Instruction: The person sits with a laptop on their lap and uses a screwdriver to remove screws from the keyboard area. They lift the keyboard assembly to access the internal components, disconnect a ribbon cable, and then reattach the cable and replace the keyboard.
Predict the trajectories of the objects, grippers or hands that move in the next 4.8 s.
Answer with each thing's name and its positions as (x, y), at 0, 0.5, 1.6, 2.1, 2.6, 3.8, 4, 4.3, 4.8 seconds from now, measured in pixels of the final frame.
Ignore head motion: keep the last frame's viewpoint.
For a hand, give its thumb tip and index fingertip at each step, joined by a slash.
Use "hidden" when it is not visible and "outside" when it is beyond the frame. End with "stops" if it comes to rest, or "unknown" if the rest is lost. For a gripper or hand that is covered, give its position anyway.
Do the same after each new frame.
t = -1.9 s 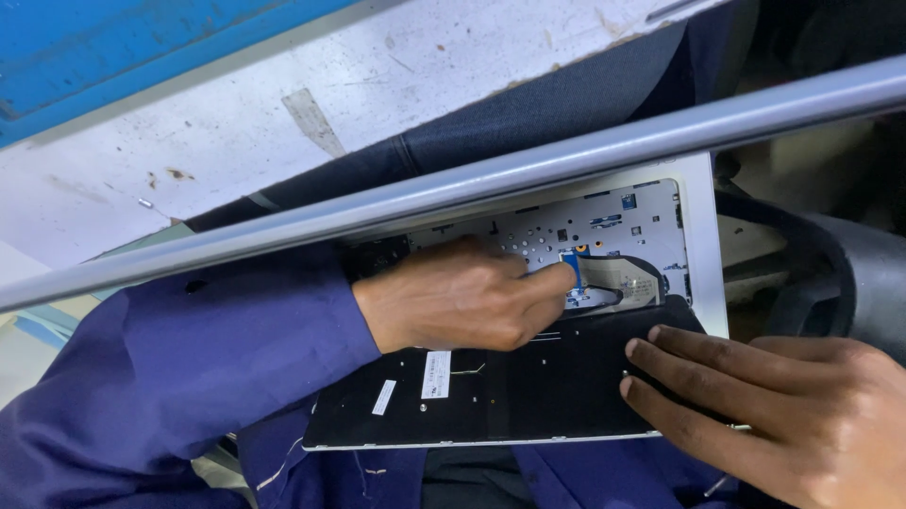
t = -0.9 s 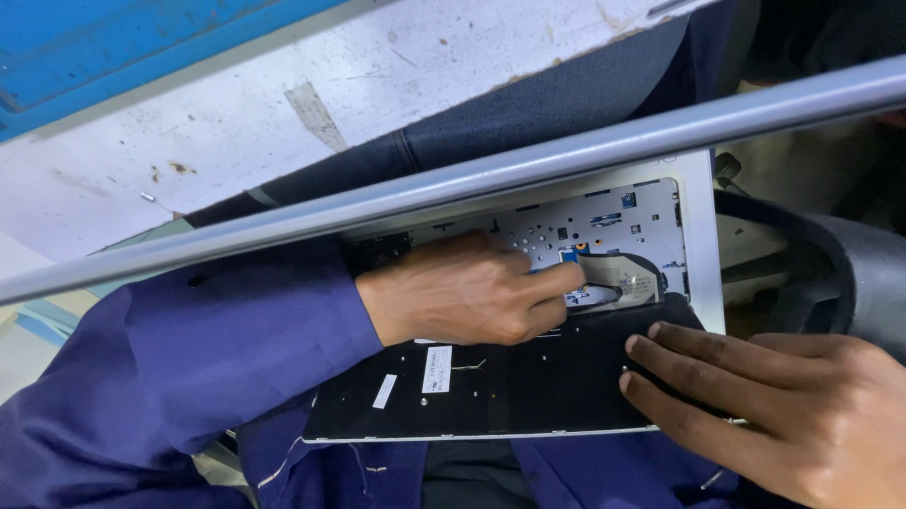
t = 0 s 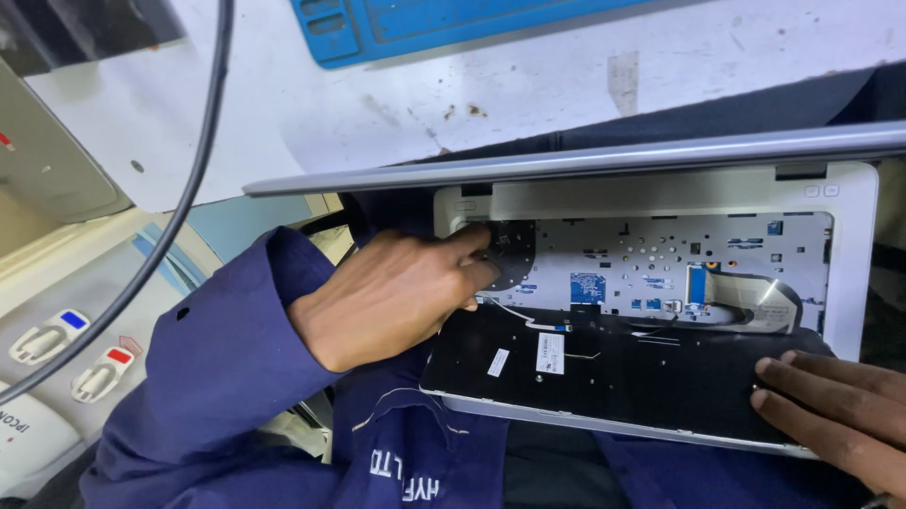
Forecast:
black laptop keyboard: (623, 372) (633, 358) (549, 367) (550, 366) (525, 367) (552, 359) (550, 362) (564, 374) (554, 367)
thin metal screwdriver: hidden hidden hidden hidden hidden (546, 250) (544, 264) (536, 289) (523, 332)
narrow white ribbon cable with blue tab: (507, 310) (507, 310) (507, 310) (507, 310) (501, 300) (507, 306) (505, 309) (503, 295) (479, 292)
left hand: (450, 289)/(472, 284) (428, 353)/(459, 340) (441, 351)/(460, 357) (441, 347)/(459, 354) (431, 353)/(446, 356) (442, 353)/(465, 350) stops
right hand: outside/(749, 397) (863, 409)/(812, 353) (495, 269)/(484, 269) (463, 261)/(469, 269) (490, 321)/(502, 294) (524, 301)/(506, 307) (511, 334)/(506, 312) (504, 308)/(503, 302) (500, 311)/(497, 307)

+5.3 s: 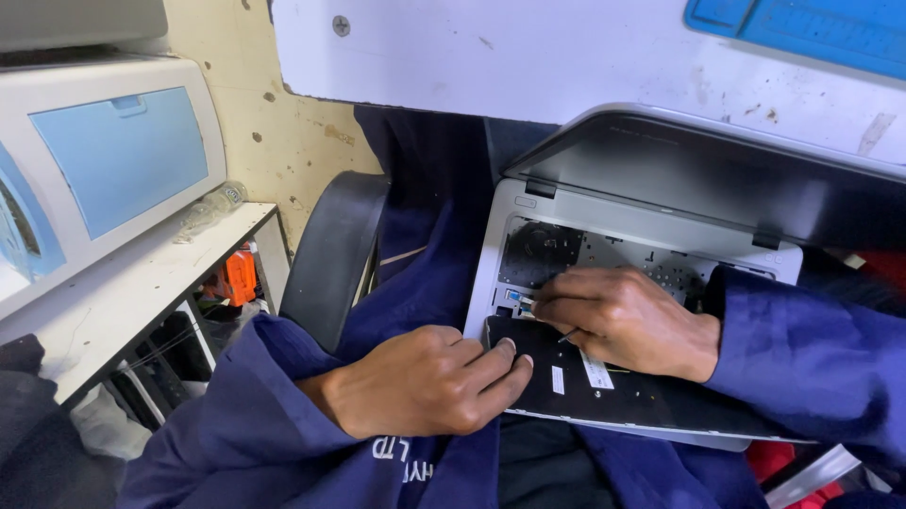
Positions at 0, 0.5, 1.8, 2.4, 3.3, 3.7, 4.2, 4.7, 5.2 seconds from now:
thin metal screwdriver: (568, 335) (562, 335) (541, 324) (535, 311) (533, 301) (534, 299) (535, 299) (534, 296) (535, 282)
right hand: (554, 320)/(535, 315) (566, 325)/(537, 317) (540, 310)/(531, 308) (528, 309)/(521, 306) (528, 302)/(525, 301) (533, 304)/(526, 296) (537, 306)/(535, 302) (528, 300)/(523, 299) (527, 296)/(530, 291)

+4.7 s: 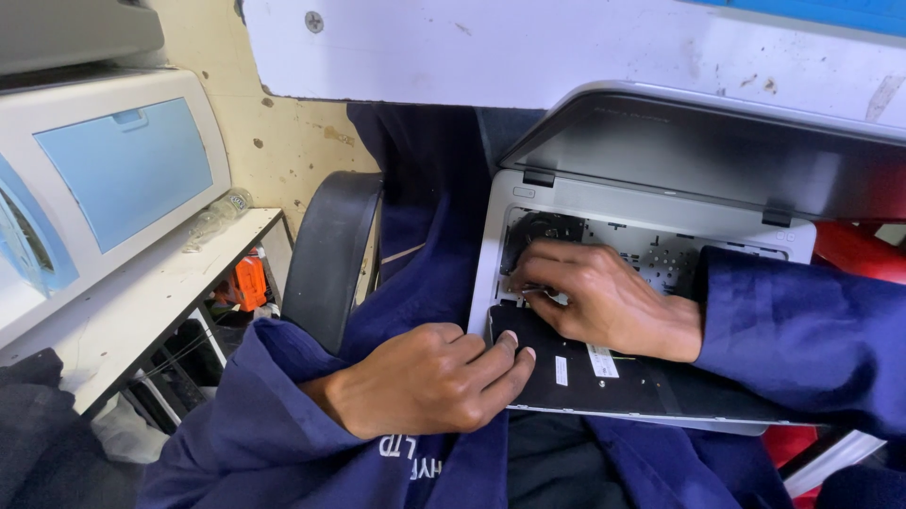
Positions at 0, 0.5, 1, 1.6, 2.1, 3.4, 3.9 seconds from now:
thin metal screwdriver: (531, 288) (531, 274) (535, 266) (535, 269) (534, 278) stops

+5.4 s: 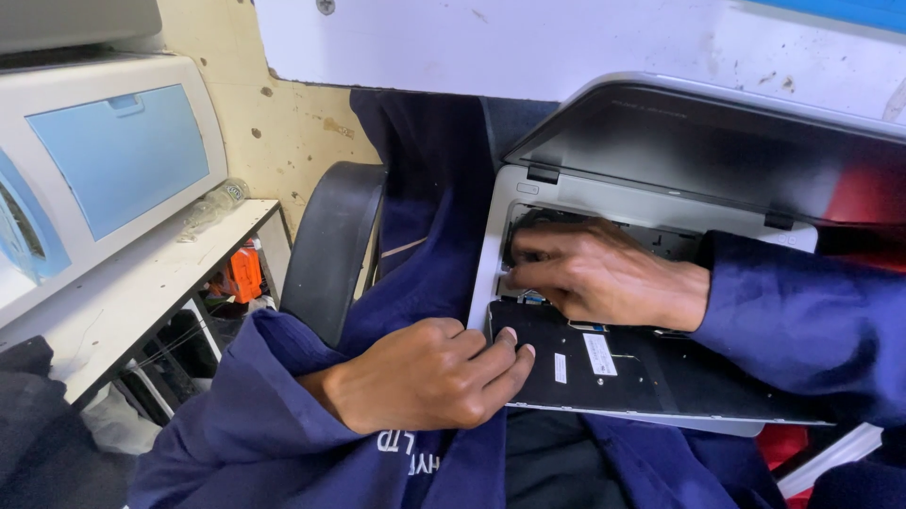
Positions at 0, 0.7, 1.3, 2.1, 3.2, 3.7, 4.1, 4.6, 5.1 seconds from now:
black laptop keyboard: (644, 365) (645, 365) (643, 362) (640, 362) (679, 314) (679, 324) (648, 303) (633, 299) (655, 294)
left hand: (503, 353)/(524, 352) (505, 354)/(525, 352) (501, 354)/(523, 352) (499, 352)/(519, 351) (560, 315)/(570, 251) (599, 302)/(549, 284) (566, 309)/(555, 233) (547, 276)/(525, 262) (636, 278)/(606, 257)
right hand: (538, 282)/(503, 286) (551, 282)/(519, 289) (555, 276)/(510, 280) (516, 274)/(518, 262) (873, 349)/(811, 316) (789, 320)/(783, 302) (743, 307)/(755, 269) (753, 333)/(735, 296) (745, 304)/(755, 288)

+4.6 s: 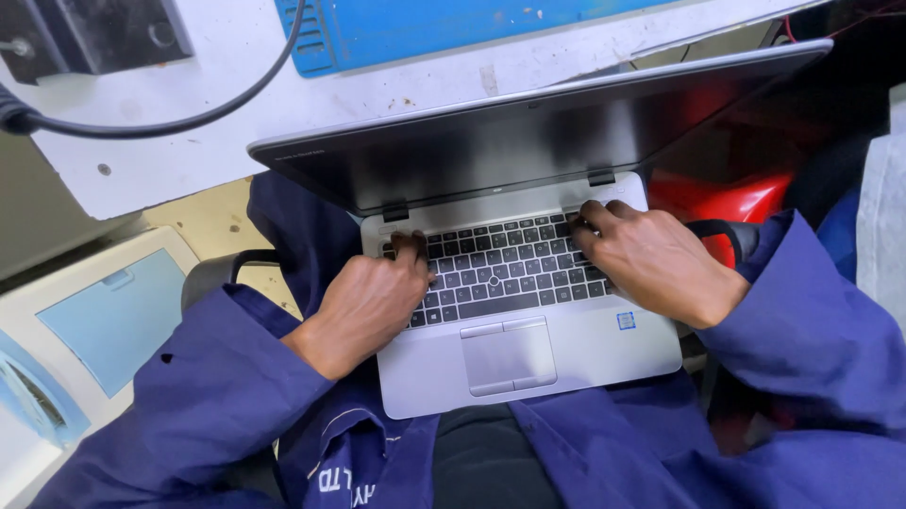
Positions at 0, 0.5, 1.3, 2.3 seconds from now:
black laptop keyboard: (503, 269) (505, 257) (544, 281) (553, 279)
left hand: (422, 273)/(406, 270) (474, 249)/(454, 242) (526, 251)/(505, 257) (436, 273)/(474, 245)
right hand: (616, 263)/(588, 238) (581, 240)/(583, 225) (616, 291)/(585, 265) (613, 272)/(583, 270)

